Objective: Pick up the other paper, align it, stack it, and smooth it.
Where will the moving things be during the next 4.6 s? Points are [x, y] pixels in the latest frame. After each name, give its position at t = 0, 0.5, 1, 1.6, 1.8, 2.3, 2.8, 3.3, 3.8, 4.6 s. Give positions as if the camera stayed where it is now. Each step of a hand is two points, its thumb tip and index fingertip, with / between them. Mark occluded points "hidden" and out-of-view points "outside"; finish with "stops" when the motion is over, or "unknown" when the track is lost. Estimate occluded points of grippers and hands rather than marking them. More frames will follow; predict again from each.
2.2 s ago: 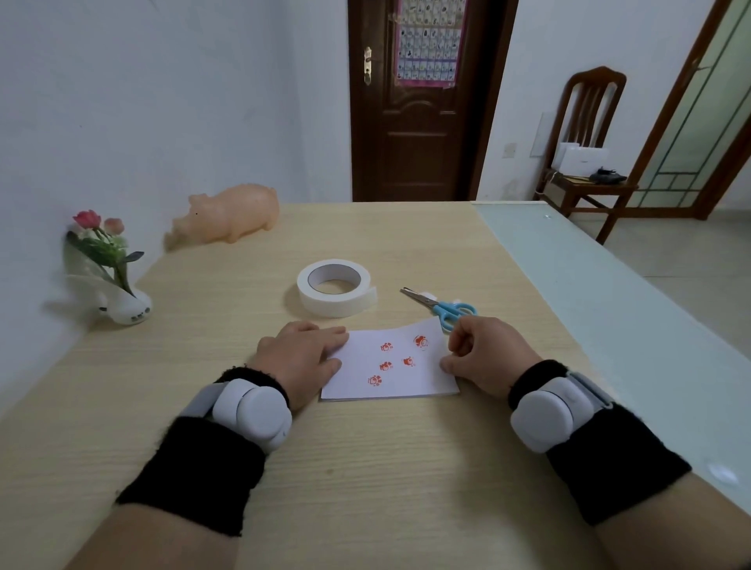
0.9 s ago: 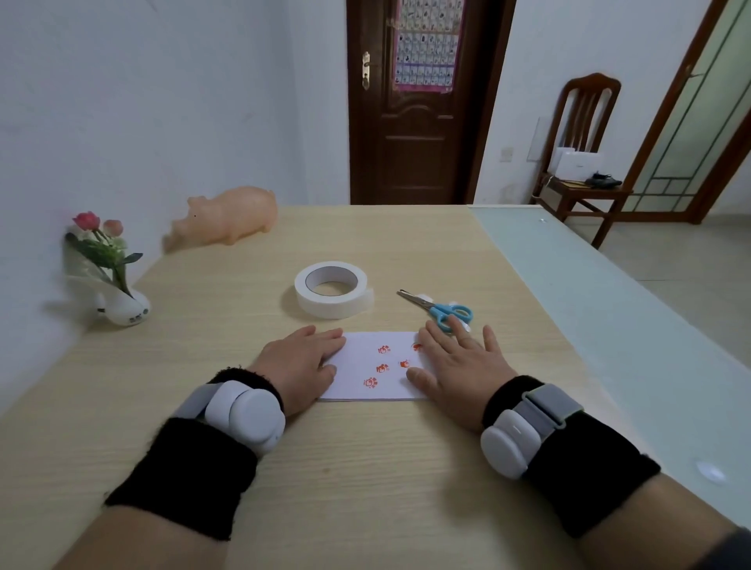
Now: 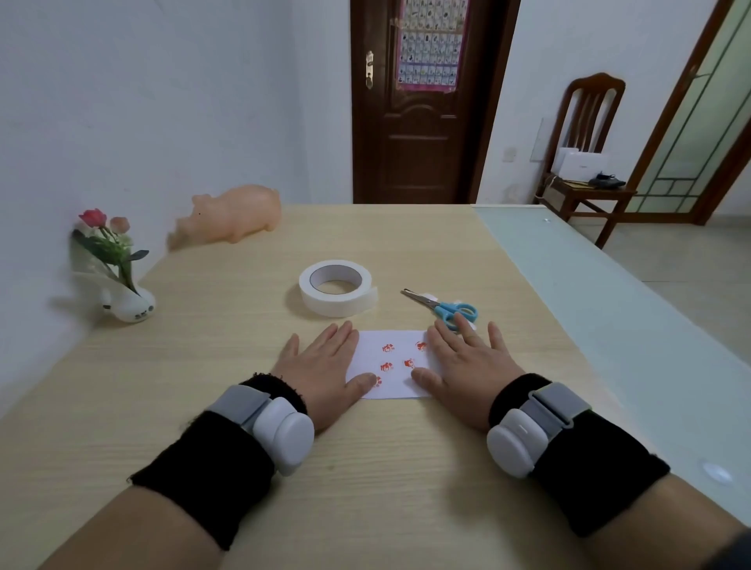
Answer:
left hand: [370, 372]/[354, 325] [371, 371]/[354, 325] [370, 372]/[354, 326] [352, 386]/[344, 333] [350, 385]/[344, 332] [351, 387]/[345, 332] [353, 382]/[345, 330] [387, 365]/[376, 324] [357, 367]/[348, 324] [358, 366]/[349, 324]
right hand: [413, 364]/[429, 323] [396, 372]/[410, 326] [403, 374]/[420, 326] [420, 370]/[422, 328] [420, 370]/[424, 327] [381, 375]/[390, 330] [416, 373]/[424, 329] [415, 372]/[423, 328] [394, 362]/[406, 316] [404, 371]/[421, 327]

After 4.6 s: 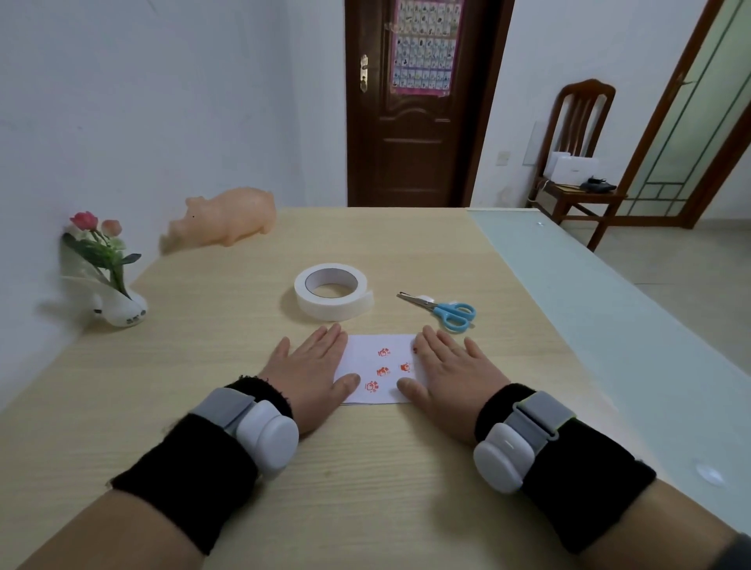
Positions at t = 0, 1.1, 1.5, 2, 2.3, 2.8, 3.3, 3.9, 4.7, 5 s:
white paper with red paw prints: [386, 368] [378, 395] [391, 375] [389, 375] [388, 376] [390, 376] [390, 376] [389, 376] [391, 376] [395, 373]
left hand: [353, 370]/[344, 328] [365, 367]/[369, 330] [377, 359]/[364, 322] [369, 361]/[363, 323] [370, 360]/[363, 323] [370, 362]/[362, 324] [396, 358]/[379, 321] [363, 359]/[360, 321] [367, 359]/[359, 322] [350, 371]/[350, 335]
right hand: [399, 375]/[416, 330] [406, 354]/[390, 329] [383, 368]/[393, 328] [378, 359]/[384, 321] [379, 360]/[380, 322] [400, 363]/[411, 321] [400, 362]/[411, 322] [366, 361]/[371, 321] [399, 376]/[395, 349] [389, 375]/[390, 347]

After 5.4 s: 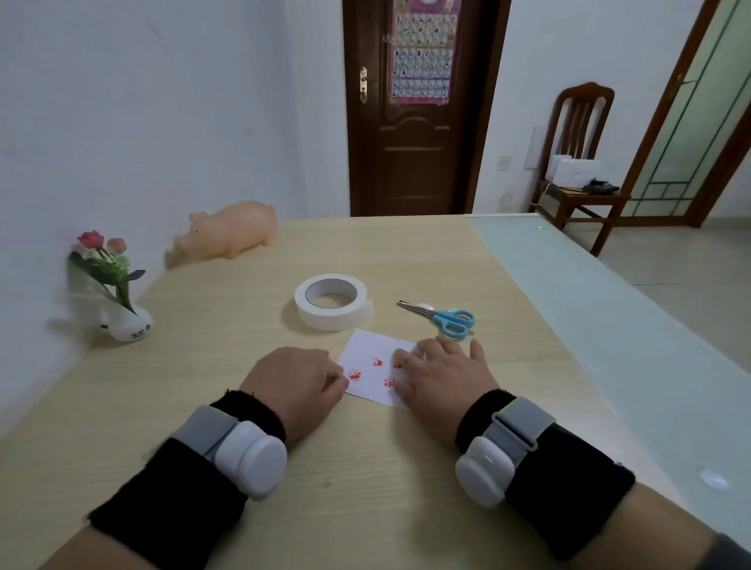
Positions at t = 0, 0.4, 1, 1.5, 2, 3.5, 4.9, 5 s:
left hand: [347, 373]/[337, 385] [379, 358]/[380, 335] [372, 375]/[358, 331] [372, 374]/[357, 331] [366, 376]/[351, 332] [360, 370]/[350, 332] [356, 411]/[343, 339] [350, 401]/[340, 337]
right hand: [396, 375]/[396, 350] [399, 372]/[389, 344] [403, 374]/[402, 337] [377, 372]/[390, 333] [407, 374]/[422, 332] [374, 380]/[373, 338] [422, 387]/[424, 338] [420, 389]/[423, 337]

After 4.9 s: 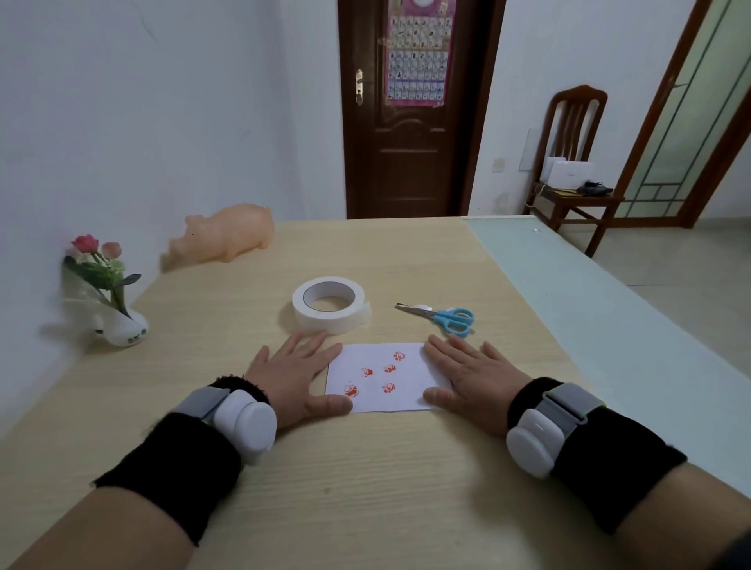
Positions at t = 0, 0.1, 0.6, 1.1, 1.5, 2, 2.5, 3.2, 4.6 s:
left hand: [355, 415]/[342, 342] [349, 406]/[339, 340] [350, 405]/[339, 341] [379, 387]/[369, 340] [370, 389]/[358, 341] [371, 389]/[356, 339] [364, 386]/[349, 339] [341, 397]/[337, 344] [343, 321]/[343, 298]
right hand: [421, 390]/[422, 341] [420, 392]/[421, 340] [426, 392]/[430, 339] [422, 393]/[429, 339] [394, 380]/[395, 334] [402, 383]/[410, 337] [405, 382]/[419, 337] [420, 381]/[424, 338] [419, 363]/[420, 341]

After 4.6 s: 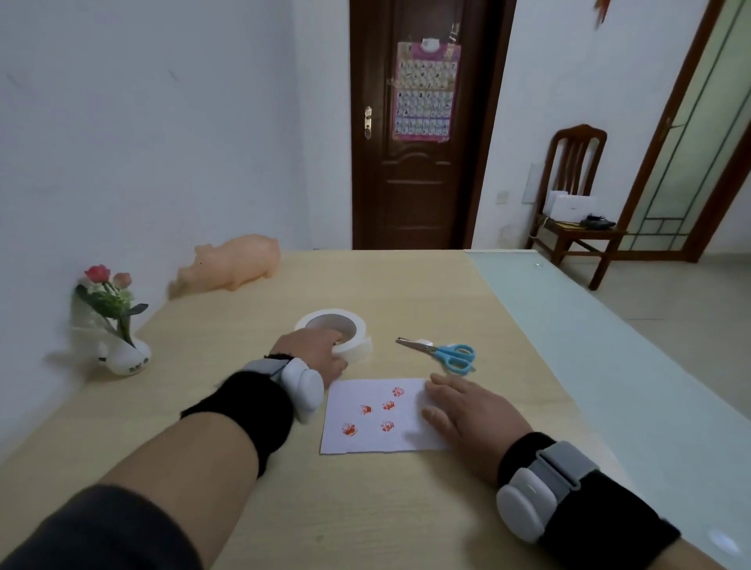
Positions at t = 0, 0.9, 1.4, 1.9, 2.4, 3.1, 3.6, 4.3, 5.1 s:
roll of white tape: [332, 335] [389, 344] [386, 352] [383, 350] [380, 360] [379, 355] [344, 326] [360, 341] [358, 343]
left hand: [343, 355]/[344, 331] [387, 375]/[393, 363] [386, 377]/[391, 373] [381, 371]/[379, 376] [372, 359]/[370, 382] [386, 385]/[379, 377] [358, 359]/[353, 343] [368, 363]/[368, 353] [358, 413]/[370, 386]
right hand: [418, 403]/[419, 378] [386, 369]/[413, 298] [401, 341]/[406, 311] [395, 348]/[401, 313] [396, 370]/[403, 322] [399, 358]/[402, 324] [409, 373]/[411, 355] [405, 401]/[403, 397] [404, 424]/[400, 382]

